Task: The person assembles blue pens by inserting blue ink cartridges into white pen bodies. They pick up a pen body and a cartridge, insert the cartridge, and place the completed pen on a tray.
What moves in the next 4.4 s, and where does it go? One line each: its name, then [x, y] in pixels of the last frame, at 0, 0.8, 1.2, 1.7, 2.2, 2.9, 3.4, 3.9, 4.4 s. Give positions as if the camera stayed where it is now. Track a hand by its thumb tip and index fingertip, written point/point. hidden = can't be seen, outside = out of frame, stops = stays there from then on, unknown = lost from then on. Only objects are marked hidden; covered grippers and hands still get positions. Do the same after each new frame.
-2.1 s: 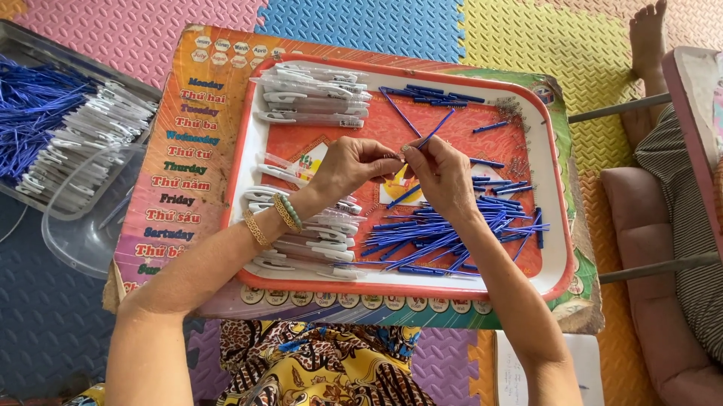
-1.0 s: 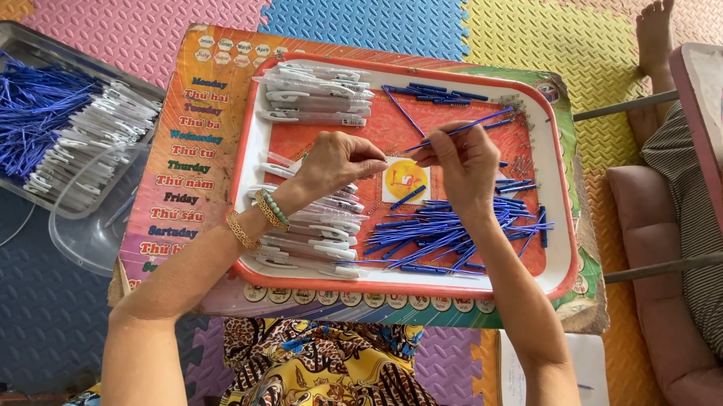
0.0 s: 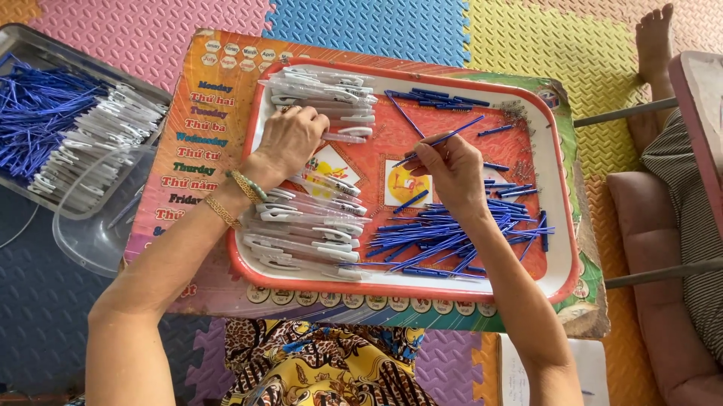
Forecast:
blue ink cartridge: [438, 141] [466, 143] [446, 144] [438, 129] hidden hidden hidden hidden hidden
white pen body: [330, 134] [356, 128] [362, 132] [368, 158] [360, 152] [350, 164] [345, 166] stops
short dark blue pen plunger: [410, 201] [410, 201] [410, 201] [410, 201] [408, 198] [401, 153] [401, 158] [394, 156] [395, 157]
left hand: [318, 139]/[317, 130] [352, 115]/[348, 116] [356, 120]/[358, 124] [383, 165]/[388, 151] [361, 157]/[372, 136] [357, 167]/[370, 146] [351, 165]/[370, 146] [353, 171]/[368, 149] [354, 175]/[371, 152]
right hand: [421, 146]/[419, 143] [444, 139]/[440, 138] [415, 141]/[414, 139] [405, 139]/[405, 133] [414, 204]/[403, 189] [403, 154]/[394, 141] [404, 161]/[401, 151] [396, 158]/[394, 153] [397, 158]/[396, 154]

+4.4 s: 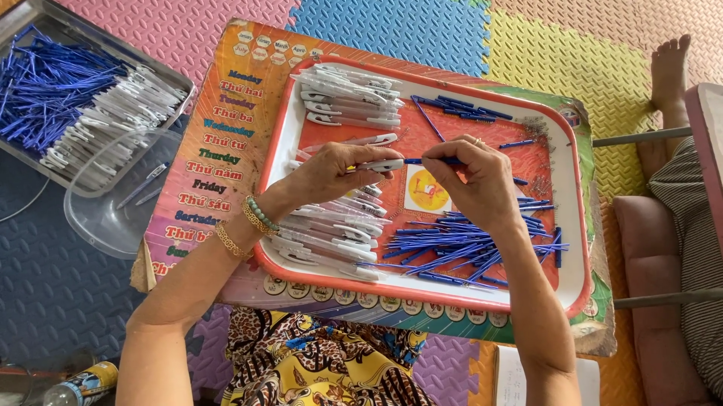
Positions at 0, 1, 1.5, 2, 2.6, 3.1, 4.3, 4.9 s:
white pen body: [368, 167] [371, 168] [375, 160] [345, 136] [73, 200] [152, 199] hidden hidden
short dark blue pen plunger: [429, 161] [428, 159] [424, 146] hidden hidden hidden hidden hidden
blue ink cartridge: [430, 122] [430, 122] [430, 122] [430, 122] [430, 122] [430, 122] [410, 124] [467, 109]
left hand: [382, 175]/[401, 155] [388, 178]/[404, 159] [389, 169]/[395, 155] [363, 143]/[379, 131] [79, 198]/[86, 198] [157, 194]/[165, 216] [372, 136]/[380, 128] [403, 150]/[408, 139]
right hand: [428, 163]/[427, 158] [424, 158]/[423, 150] [434, 156]/[434, 133] [419, 156]/[440, 112] [459, 142]/[458, 130] [453, 146]/[456, 135] [419, 148]/[424, 142] [436, 142]/[464, 106]

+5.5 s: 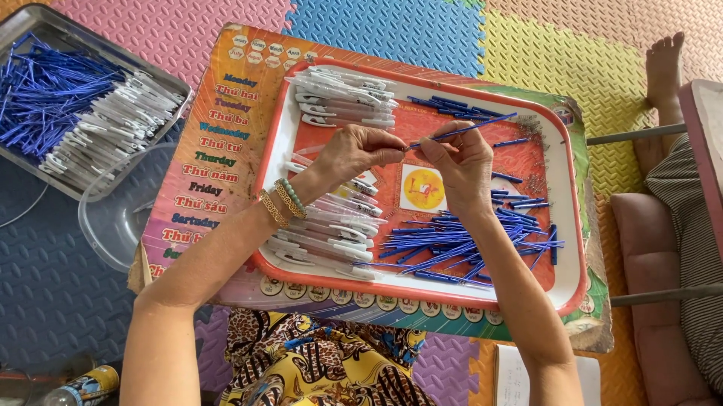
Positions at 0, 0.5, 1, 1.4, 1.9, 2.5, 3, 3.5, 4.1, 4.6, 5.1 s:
blue ink cartridge: [461, 131] [453, 140] [485, 128] [479, 129] [471, 128] [472, 126] [466, 127] [395, 128] hidden hidden hidden
white pen body: hidden hidden [358, 141] [376, 152] [371, 155] [370, 156] [372, 156] [367, 146] [374, 156] [370, 147] [374, 156]
short dark blue pen plunger: [511, 142] [511, 142] [511, 142] [511, 142] [511, 142] [511, 142] [511, 142] [505, 143] [399, 166] [440, 139] [429, 144]
left hand: [405, 158]/[408, 147] [399, 158]/[393, 130] [359, 148]/[362, 136] [382, 156]/[388, 144] [378, 164]/[388, 145] [379, 162]/[389, 146] [377, 160]/[391, 146] [364, 149]/[385, 132] [388, 175]/[391, 160] [377, 152]/[389, 142] [382, 172]/[391, 149]
right hand: [424, 141]/[435, 132] [418, 146]/[416, 139] [443, 130]/[438, 124] [434, 135]/[431, 130] [431, 139]/[429, 136] [432, 137]/[429, 134] [424, 141]/[421, 136] [507, 166]/[501, 126] [399, 170]/[396, 161] [450, 143]/[454, 128] [441, 145]/[430, 137]

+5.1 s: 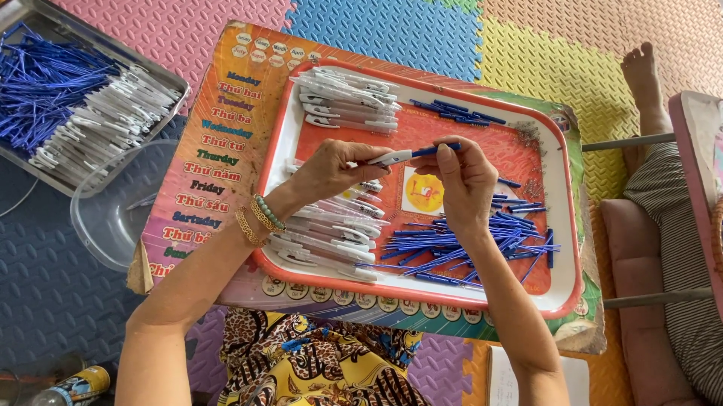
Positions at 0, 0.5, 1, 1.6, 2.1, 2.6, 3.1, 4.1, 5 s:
short dark blue pen plunger: [435, 150] [428, 155] [418, 149] [419, 157] [426, 154] [422, 157] [419, 151] [419, 152] [426, 155]
right hand: [445, 150]/[434, 142] [426, 156]/[418, 149] [414, 166]/[419, 141] [425, 153]/[422, 146] [444, 145]/[438, 151] [435, 149]/[429, 153] [427, 153]/[427, 145] [428, 149]/[425, 142] [445, 144]/[435, 147]

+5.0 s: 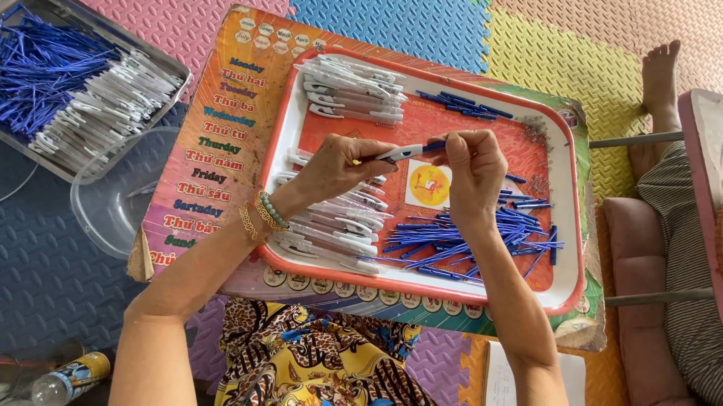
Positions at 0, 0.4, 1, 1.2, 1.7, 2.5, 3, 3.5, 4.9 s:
short dark blue pen plunger: [435, 145] [432, 148] [430, 144] [431, 144] [429, 144] [420, 139] [426, 149] [424, 146] [432, 148]
left hand: [389, 170]/[399, 154] [391, 165]/[402, 149] [389, 167]/[398, 151] [388, 166]/[398, 149] [386, 167]/[396, 150] [391, 159]/[399, 143] [391, 168]/[400, 149] [391, 165]/[401, 148] [398, 177]/[415, 152]
right hand: [454, 135]/[444, 139] [446, 139]/[442, 148] [443, 139]/[438, 134] [447, 137]/[444, 142] [446, 140]/[438, 135] [420, 152]/[418, 128] [435, 145]/[426, 145] [434, 145]/[429, 130] [440, 138]/[430, 141]

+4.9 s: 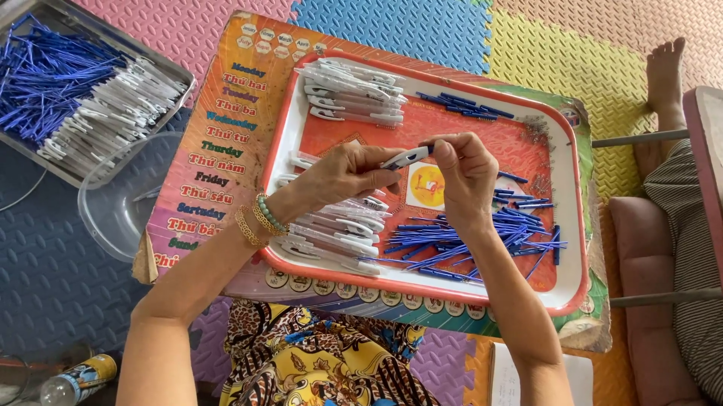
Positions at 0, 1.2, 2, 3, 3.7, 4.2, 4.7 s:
white pen body: [398, 161] [378, 169] [371, 159] [377, 165] [381, 157] outside hidden
short dark blue pen plunger: [430, 149] [456, 144] [441, 147] [429, 155] hidden hidden hidden
left hand: [397, 178]/[414, 153] [391, 176]/[410, 157] [386, 170]/[398, 148] [387, 179]/[403, 160] [397, 169]/[408, 156] outside/[13, 78] [112, 153]/[76, 130]
right hand: [438, 139]/[429, 142] [481, 139]/[476, 128] [451, 146]/[454, 131] [429, 157]/[428, 145] [414, 161]/[411, 139] [500, 158]/[496, 148] [501, 196]/[500, 187]

